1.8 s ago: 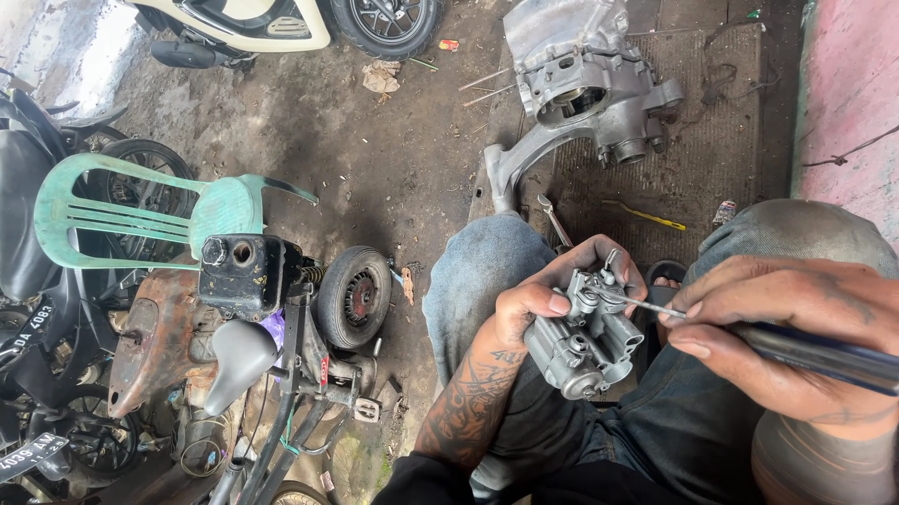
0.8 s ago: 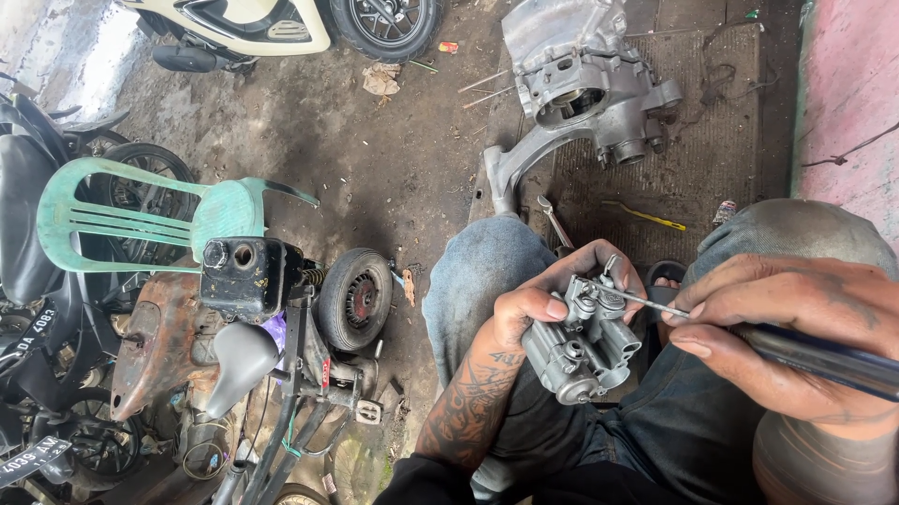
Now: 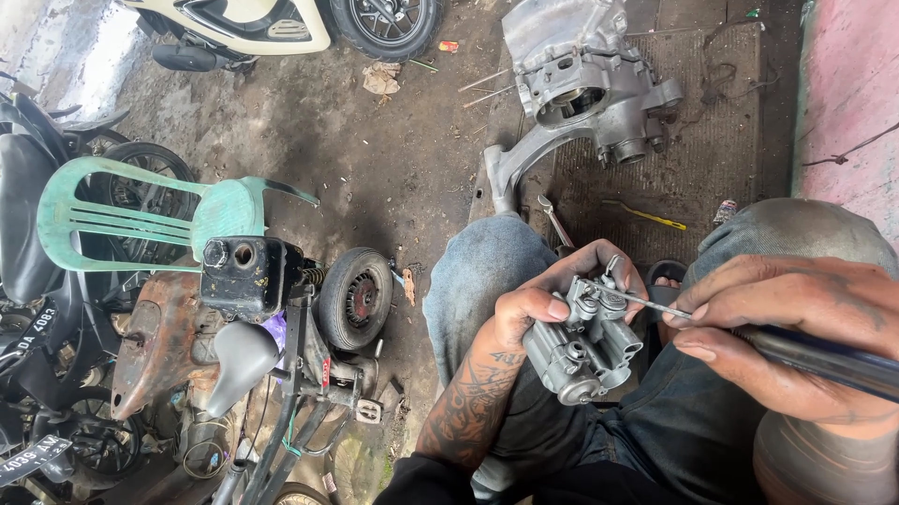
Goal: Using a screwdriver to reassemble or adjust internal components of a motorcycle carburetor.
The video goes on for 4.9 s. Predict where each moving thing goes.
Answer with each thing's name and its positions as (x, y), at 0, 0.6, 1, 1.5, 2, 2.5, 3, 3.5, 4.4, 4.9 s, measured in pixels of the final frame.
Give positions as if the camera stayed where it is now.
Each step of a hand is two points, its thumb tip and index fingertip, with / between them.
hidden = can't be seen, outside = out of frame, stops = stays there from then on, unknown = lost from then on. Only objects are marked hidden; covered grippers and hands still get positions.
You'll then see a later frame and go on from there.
silver metal carburetor: (583, 344) (581, 343) (581, 344) (582, 345) (580, 343) (584, 346) (635, 401) (591, 306) (554, 273) (552, 273)
dark-handled screwdriver: (751, 337) (752, 338) (751, 338) (748, 340) (745, 342) (705, 312) (795, 262) (770, 279) (687, 335) (690, 346)
left hand: (564, 310)/(619, 285) (564, 312)/(616, 285) (562, 312)/(617, 285) (563, 313)/(617, 287) (561, 311)/(612, 285) (566, 315)/(623, 286) (645, 398)/(686, 349) (597, 325)/(559, 264) (573, 279)/(521, 248) (572, 278)/(515, 250)
right hand: (680, 339)/(696, 316) (680, 342)/(693, 316) (679, 339)/(700, 316) (673, 347)/(689, 322) (671, 351)/(685, 330) (628, 302)/(651, 304) (778, 258)/(755, 270) (824, 271)/(744, 257) (635, 342)/(655, 310) (640, 351)/(656, 321)

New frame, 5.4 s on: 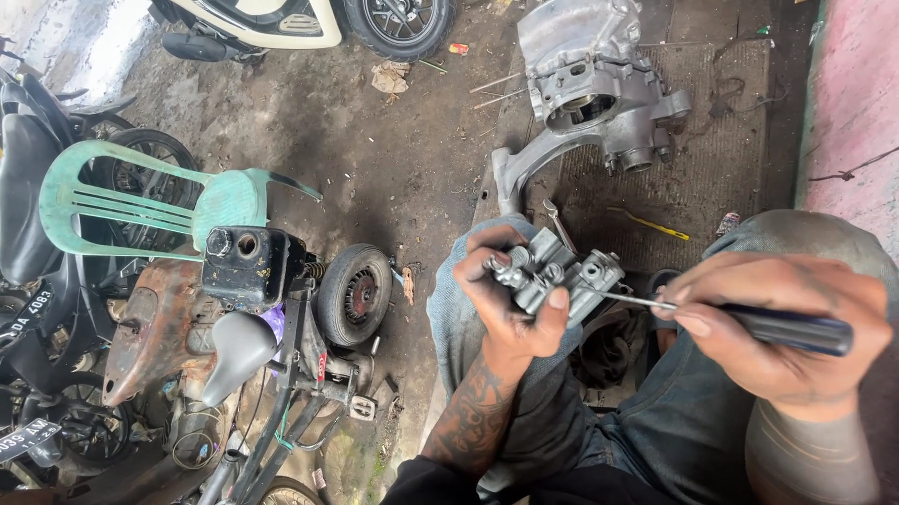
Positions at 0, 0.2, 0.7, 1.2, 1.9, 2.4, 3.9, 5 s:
dark-handled screwdriver: (730, 316) (742, 320) (731, 352) (736, 357) (687, 330) (735, 322) (741, 275) (739, 280)
left hand: (557, 292)/(502, 265) (569, 301)/(508, 278) (582, 305)/(515, 278) (580, 306)/(510, 282) (569, 287)/(495, 263) (560, 292)/(494, 275) (528, 265)/(491, 241) (528, 268)/(491, 243)
right hand: (680, 304)/(689, 299) (696, 308)/(703, 300) (692, 334)/(694, 341) (696, 347)/(697, 346) (646, 325)/(655, 312) (700, 325)/(691, 309) (714, 268)/(711, 261) (711, 274)/(709, 268)

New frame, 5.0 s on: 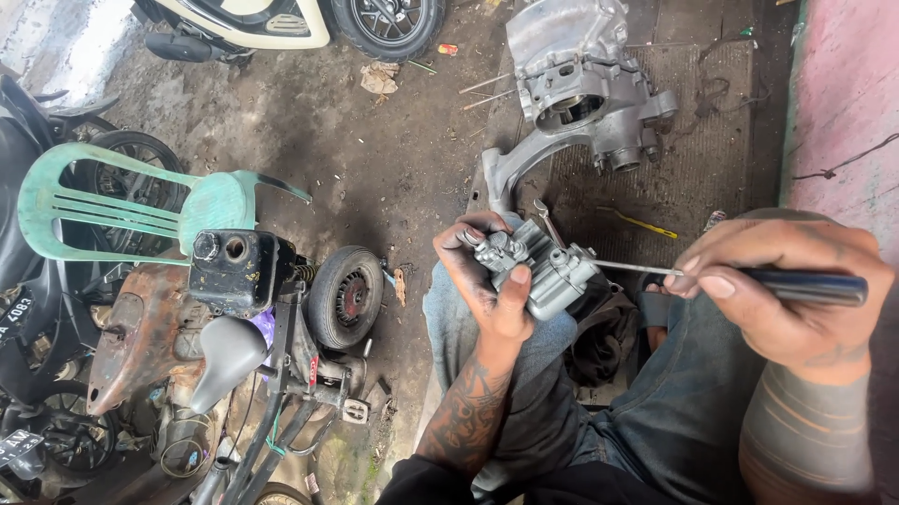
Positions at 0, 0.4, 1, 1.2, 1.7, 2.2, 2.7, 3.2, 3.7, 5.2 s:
dark-handled screwdriver: (730, 278) (733, 254) (753, 263) (731, 258) (719, 281) (743, 267) (744, 242) (731, 266) (765, 253) (774, 272)
left hand: (521, 268)/(484, 244) (525, 269)/(484, 242) (526, 268)/(486, 242) (527, 268)/(485, 241) (526, 273)/(487, 241) (523, 271)/(485, 242) (522, 271)/(485, 243) (521, 268)/(489, 239) (525, 272)/(489, 241) (531, 267)/(501, 239)
right hand: (703, 272)/(700, 266) (714, 241)/(709, 244) (734, 248)/(726, 253) (709, 250)/(698, 251) (687, 275)/(679, 283) (735, 264)/(721, 268) (723, 232)/(716, 234) (713, 268)/(703, 257) (834, 252)/(795, 242) (755, 268)/(741, 264)

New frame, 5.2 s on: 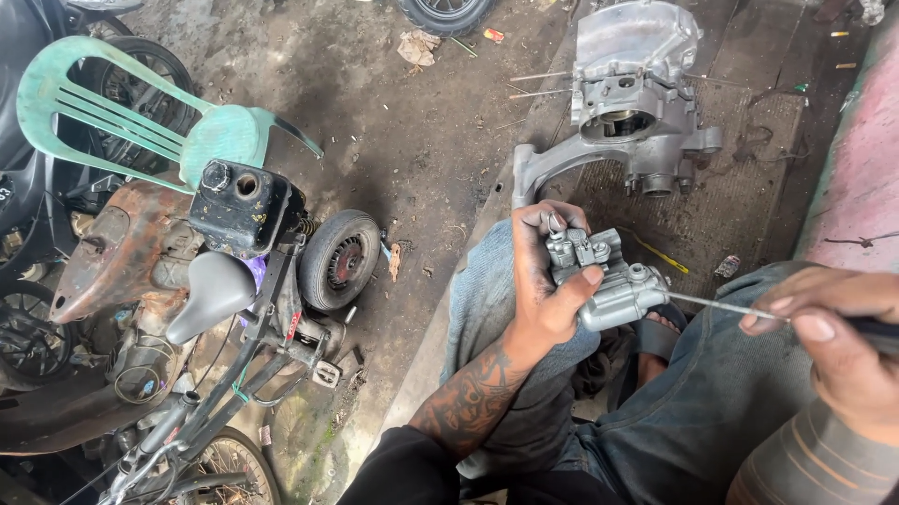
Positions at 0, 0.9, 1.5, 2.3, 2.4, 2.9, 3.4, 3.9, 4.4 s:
dark-handled screwdriver: (822, 324) (825, 301) (814, 301) (818, 323) (823, 310) (819, 317) (813, 297) (816, 293) (802, 295)
right hand: (805, 316)/(787, 309) (822, 288)/(797, 287) (841, 287)/(807, 288) (864, 306)/(813, 307) (866, 306)/(811, 309) (840, 300)/(803, 301) (832, 279)/(796, 283) (838, 269)/(804, 277) (821, 274)/(783, 283)

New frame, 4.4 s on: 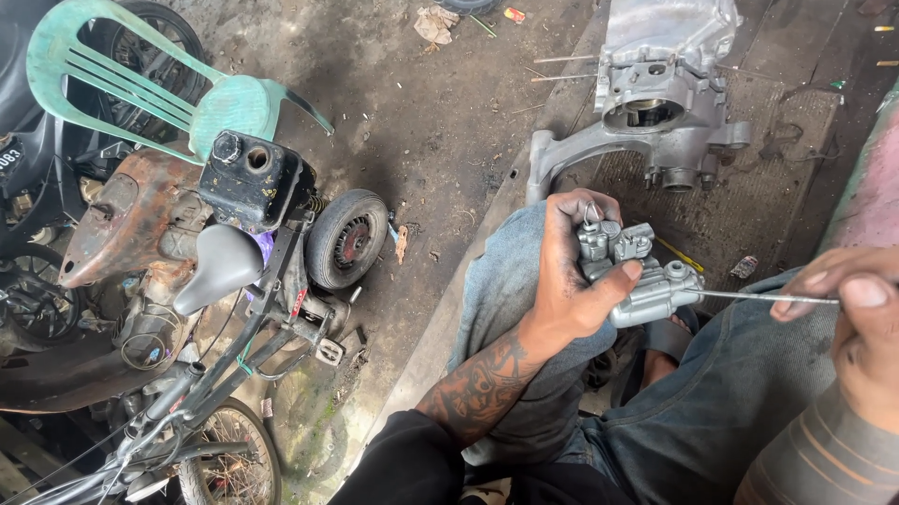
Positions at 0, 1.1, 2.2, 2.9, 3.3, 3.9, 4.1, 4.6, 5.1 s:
dark-handled screwdriver: (836, 302) (818, 322) (838, 333) (839, 330) (834, 349) (838, 358) (891, 372) (841, 352) (841, 354)
left hand: (631, 263)/(598, 224) (630, 261)/(596, 219) (622, 252)/(590, 218) (629, 259)/(594, 222) (640, 256)/(593, 213) (648, 275)/(600, 226) (643, 272)/(589, 225) (629, 262)/(578, 220) (647, 282)/(593, 234)
right hand: (860, 280)/(815, 287) (723, 297)/(712, 289) (721, 297)/(722, 288) (722, 287)/(727, 287) (738, 287)/(737, 307) (748, 296)/(756, 324) (776, 319)/(781, 343) (743, 295)/(742, 315) (747, 302)/(760, 327)

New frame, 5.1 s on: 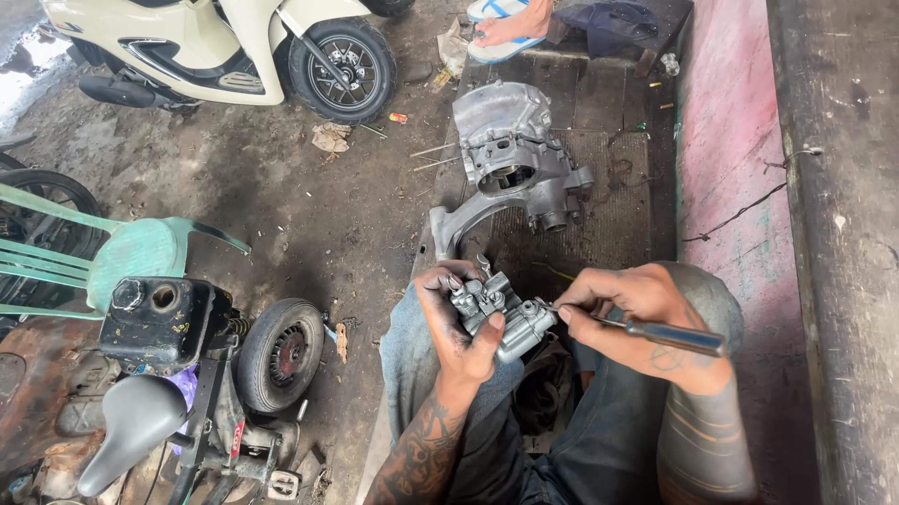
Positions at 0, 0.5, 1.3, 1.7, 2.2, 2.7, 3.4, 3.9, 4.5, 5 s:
silver metal carburetor: (504, 316) (511, 318) (498, 312) (515, 322) (514, 321) (478, 300) (488, 302) (485, 303) stops
dark-handled screwdriver: (632, 327) (649, 329) (627, 325) (637, 306) (636, 306) (629, 322) (608, 328) (608, 302) (602, 320) (612, 314)
left hand: (503, 313)/(457, 286) (502, 317)/(463, 287) (492, 305)/(450, 280) (518, 320)/(472, 288) (518, 324)/(469, 294) (459, 290)/(433, 275) (470, 292)/(441, 274) (463, 293)/(437, 272) (464, 290)/(439, 268) (464, 298)/(438, 272)
right hand: (566, 308)/(579, 324) (566, 318)/(573, 322) (557, 306)/(558, 320) (564, 293)/(579, 326) (569, 297)/(572, 330) (549, 311)/(546, 301) (534, 309)/(534, 303) (530, 308)/(541, 320) (521, 316)/(520, 309) (533, 308)/(527, 303)

